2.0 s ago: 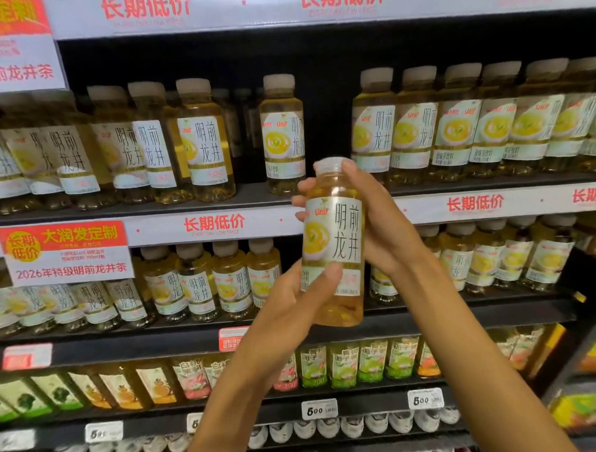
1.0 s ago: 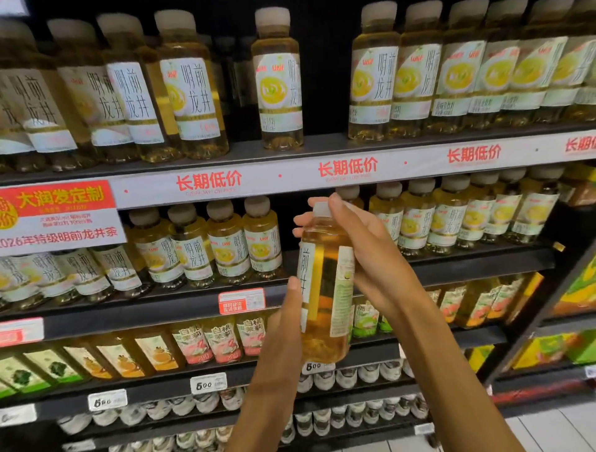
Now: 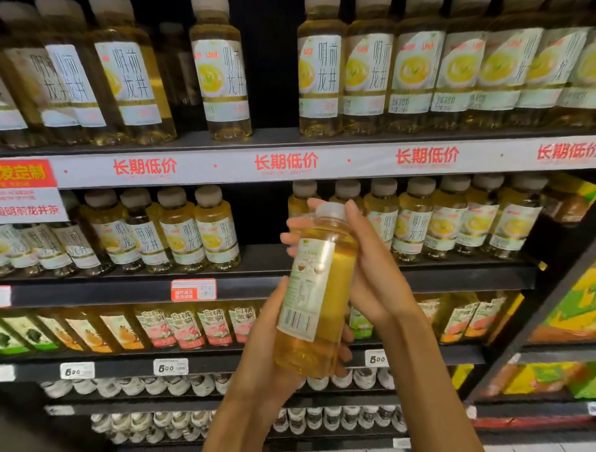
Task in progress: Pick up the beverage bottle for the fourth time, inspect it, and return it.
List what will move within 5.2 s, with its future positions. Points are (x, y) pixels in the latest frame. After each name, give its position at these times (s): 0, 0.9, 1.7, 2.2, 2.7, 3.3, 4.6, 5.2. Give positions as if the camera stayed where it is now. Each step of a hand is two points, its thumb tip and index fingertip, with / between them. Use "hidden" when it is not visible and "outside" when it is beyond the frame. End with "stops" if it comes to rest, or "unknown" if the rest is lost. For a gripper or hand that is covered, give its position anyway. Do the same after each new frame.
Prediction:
yellow tea bottle with white cap: (317, 292) (354, 295) (361, 303) (367, 297) (372, 291) (372, 272) (339, 243) (322, 232)
left hand: (292, 275)/(352, 304) (339, 293)/(376, 309) (352, 295)/(398, 329) unknown
right hand: (342, 203)/(307, 202) (391, 216)/(353, 207) (369, 226)/(342, 232) unknown

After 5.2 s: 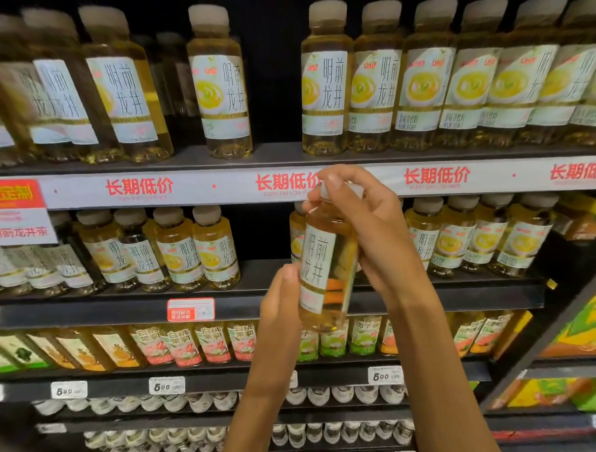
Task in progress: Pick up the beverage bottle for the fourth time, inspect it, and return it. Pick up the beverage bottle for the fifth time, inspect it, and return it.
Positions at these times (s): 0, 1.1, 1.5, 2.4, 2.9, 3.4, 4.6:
yellow tea bottle with white cap: (329, 261) (331, 283) (326, 273) (325, 268) (336, 280) (327, 288) (333, 263)
left hand: (298, 270)/(328, 264) (303, 270)/(355, 295) (295, 261)/(343, 273) (325, 280)/(346, 276) unknown
right hand: (326, 177)/(315, 177) (328, 186)/(306, 196) (326, 176)/(304, 188) (313, 207)/(308, 186) (317, 195)/(299, 211) (313, 221)/(295, 239) (321, 236)/(346, 165)

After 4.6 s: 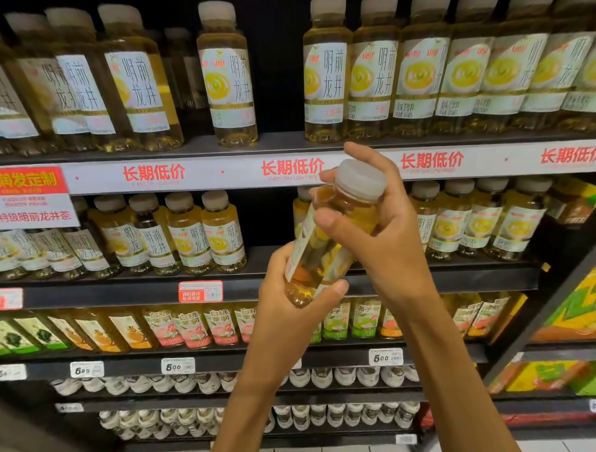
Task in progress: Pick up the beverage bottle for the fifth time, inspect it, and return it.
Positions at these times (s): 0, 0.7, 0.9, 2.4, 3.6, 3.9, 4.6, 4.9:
yellow tea bottle with white cap: (332, 237) (332, 227) (338, 226) (321, 240) (329, 250) (330, 255) (337, 255) (329, 252)
left hand: (348, 283)/(325, 242) (336, 268)/(327, 234) (335, 272)/(346, 242) (336, 285)/(312, 225) (322, 253)/(343, 250) (304, 243)/(367, 268) (304, 243)/(349, 250) (301, 248)/(342, 246)
right hand: (320, 209)/(343, 147) (313, 190)/(327, 145) (339, 173)/(327, 134) (321, 252)/(312, 181) (335, 171)/(316, 168) (344, 162)/(312, 167) (341, 159)/(319, 166) (344, 165)/(314, 165)

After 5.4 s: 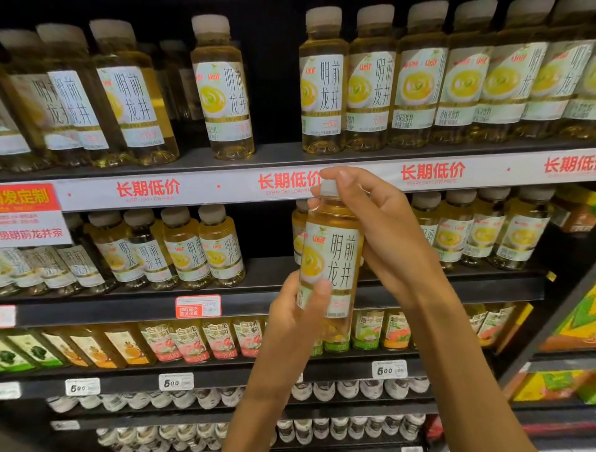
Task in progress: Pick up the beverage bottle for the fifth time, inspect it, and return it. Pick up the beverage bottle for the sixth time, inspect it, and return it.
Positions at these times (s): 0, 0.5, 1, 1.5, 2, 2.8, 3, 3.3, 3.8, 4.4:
yellow tea bottle with white cap: (331, 261) (310, 188) (279, 81) (274, 92) (271, 86) stops
yellow tea bottle with white cap: (322, 83) (322, 83) (322, 83) (322, 83) (322, 83) (332, 84) (345, 76) (335, 160) (318, 258) (328, 272)
left hand: (334, 286)/(340, 264) (330, 226)/(314, 195) (292, 123)/(266, 99) (290, 124)/(257, 106) (283, 132)/(252, 94) (316, 154)/(291, 104) (339, 167)/(301, 103) (355, 239)/(339, 189) (289, 241)/(359, 274) (301, 252)/(364, 279)
right hand: (337, 175)/(316, 175) (318, 116)/(306, 94) (278, 6)/outside (261, 62)/(274, 2) (257, 60)/(284, 19) (314, 52)/(343, 7) (343, 16)/outside (333, 64)/(314, 71) (319, 156)/(293, 170) (329, 173)/(302, 181)

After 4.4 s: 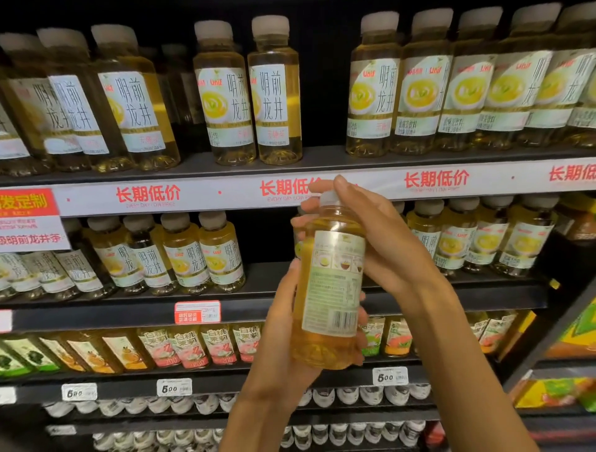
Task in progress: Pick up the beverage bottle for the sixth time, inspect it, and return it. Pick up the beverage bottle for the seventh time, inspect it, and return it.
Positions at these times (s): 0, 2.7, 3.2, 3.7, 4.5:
yellow tea bottle with white cap: (331, 281) (333, 292) (327, 280) (311, 287) (329, 285)
left hand: (303, 260)/(367, 288) (338, 292)/(369, 291) (283, 266)/(334, 263) (280, 262)/(313, 253) (293, 280)/(333, 279)
right hand: (332, 181)/(304, 189) (325, 222)/(311, 224) (329, 194)/(313, 190) (323, 285)/(293, 235) (333, 191)/(313, 201)

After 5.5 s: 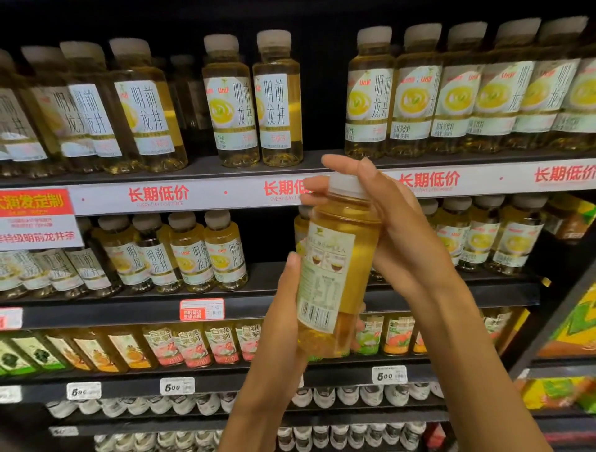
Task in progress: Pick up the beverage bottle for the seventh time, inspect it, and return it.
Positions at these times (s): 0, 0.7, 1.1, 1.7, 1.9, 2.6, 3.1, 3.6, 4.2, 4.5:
yellow tea bottle with white cap: (334, 267) (341, 283) (329, 270) (328, 253) (328, 253) (328, 240) (323, 214) (345, 217) (334, 186) (339, 178)
left hand: (300, 257)/(352, 267) (312, 265)/(372, 287) (299, 258)/(345, 266) (311, 263)/(333, 249) (304, 256)/(344, 254) (314, 235)/(343, 232) (348, 253)/(324, 205) (363, 287)/(361, 244) (309, 179)/(358, 185) (303, 187)/(342, 183)
right hand: (352, 163)/(317, 162) (339, 176)/(312, 187) (343, 168)/(317, 178) (336, 163)/(313, 169) (336, 161)/(303, 166) (319, 153)/(292, 161) (309, 217)/(309, 156) (335, 151)/(314, 129) (343, 95)/(314, 98) (336, 92)/(328, 86)

